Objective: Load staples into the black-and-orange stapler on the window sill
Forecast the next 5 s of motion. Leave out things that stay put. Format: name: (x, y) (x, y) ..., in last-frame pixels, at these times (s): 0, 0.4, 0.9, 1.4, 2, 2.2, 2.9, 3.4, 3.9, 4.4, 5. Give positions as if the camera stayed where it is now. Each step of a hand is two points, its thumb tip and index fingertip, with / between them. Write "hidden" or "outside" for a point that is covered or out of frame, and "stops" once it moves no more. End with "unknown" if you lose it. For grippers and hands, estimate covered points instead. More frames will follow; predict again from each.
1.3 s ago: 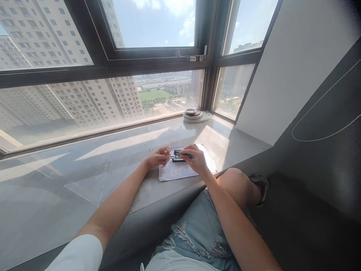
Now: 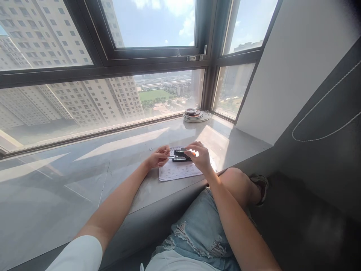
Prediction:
short staple strip: hidden (206, 126) (205, 141) stops
left hand: (169, 156)/(164, 154) (168, 156)/(165, 153) (166, 151)/(162, 150) (167, 152)/(162, 150) (168, 154)/(166, 151) (168, 153)/(166, 150) (168, 154)/(164, 153) (169, 153)/(164, 154) (155, 143)/(157, 143) (154, 151)/(155, 149) (152, 150)/(156, 151)
right hand: (185, 151)/(185, 149) (206, 129)/(206, 129) (206, 141)/(207, 140) (214, 136)/(213, 137) (211, 138)/(210, 140) (210, 138)/(209, 140) (209, 138)/(208, 140) (209, 138)/(208, 141) (205, 138)/(204, 141) (187, 148)/(191, 153) (186, 162)/(188, 158)

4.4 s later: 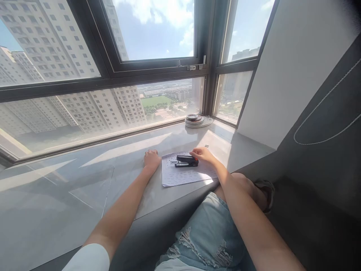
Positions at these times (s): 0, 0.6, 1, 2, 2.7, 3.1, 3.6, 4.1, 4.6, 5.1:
short staple strip: hidden hidden hidden (167, 149) (169, 151) (170, 153) (172, 158) (173, 159) hidden hidden
left hand: (157, 157)/(158, 154) (156, 155)/(159, 156) (154, 159)/(158, 156) (165, 151)/(167, 150) (167, 151)/(169, 151) (168, 154)/(171, 154) (171, 159)/(175, 159) (166, 161)/(174, 161) (168, 161)/(172, 160) (168, 155)/(170, 155)
right hand: (190, 154)/(194, 158) (189, 168)/(191, 163) stops

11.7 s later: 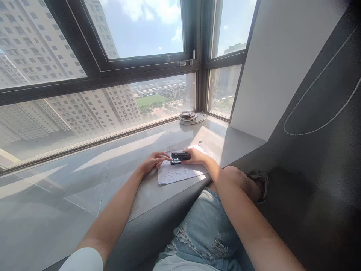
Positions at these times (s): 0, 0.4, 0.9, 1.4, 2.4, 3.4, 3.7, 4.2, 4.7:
black-and-orange stapler: (180, 157) (181, 157) (181, 157) (176, 159) (166, 163) stops
handwritten white paper sheets: (182, 168) (182, 168) (182, 168) (191, 165) (206, 161) (151, 179) (151, 177) (178, 165) (179, 168)
left hand: (166, 159)/(170, 157) (167, 160)/(171, 158) (166, 155)/(168, 156) (166, 155)/(167, 156) (164, 154)/(166, 154) (92, 153)/(93, 159) (100, 158)/(100, 165) (119, 154)/(116, 159) (157, 151)/(157, 152)

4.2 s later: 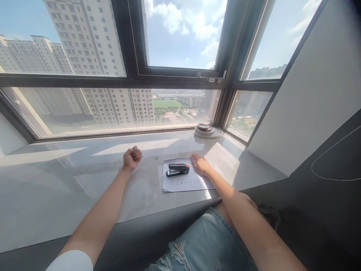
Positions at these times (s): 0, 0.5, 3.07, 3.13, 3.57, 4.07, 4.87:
black-and-orange stapler: (178, 169) (178, 169) (178, 169) (178, 169) (178, 169) (178, 169) (188, 169)
handwritten white paper sheets: (187, 175) (188, 178) (194, 179) stops
left hand: (137, 150)/(133, 154) (170, 156)/(170, 156) (177, 161)/(177, 163) (177, 161)/(178, 162) (177, 161)/(178, 162) (177, 161)/(178, 163) (177, 163)/(179, 165)

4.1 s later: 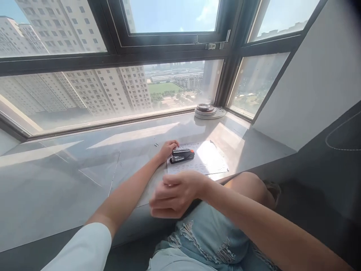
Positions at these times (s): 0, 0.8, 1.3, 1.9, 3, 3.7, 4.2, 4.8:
black-and-orange stapler: (182, 155) (189, 153) (191, 151) stops
left hand: (177, 146)/(178, 148) (178, 149)/(180, 150) (183, 157)/(181, 153) (181, 154)/(179, 153) (183, 155)/(181, 153) stops
right hand: (156, 175)/(161, 178) (197, 155)/(194, 149) (204, 146)/(199, 145) (202, 147)/(199, 147) (199, 148)/(196, 146) (200, 149)/(197, 144) (200, 149)/(197, 144) (195, 152)/(196, 146)

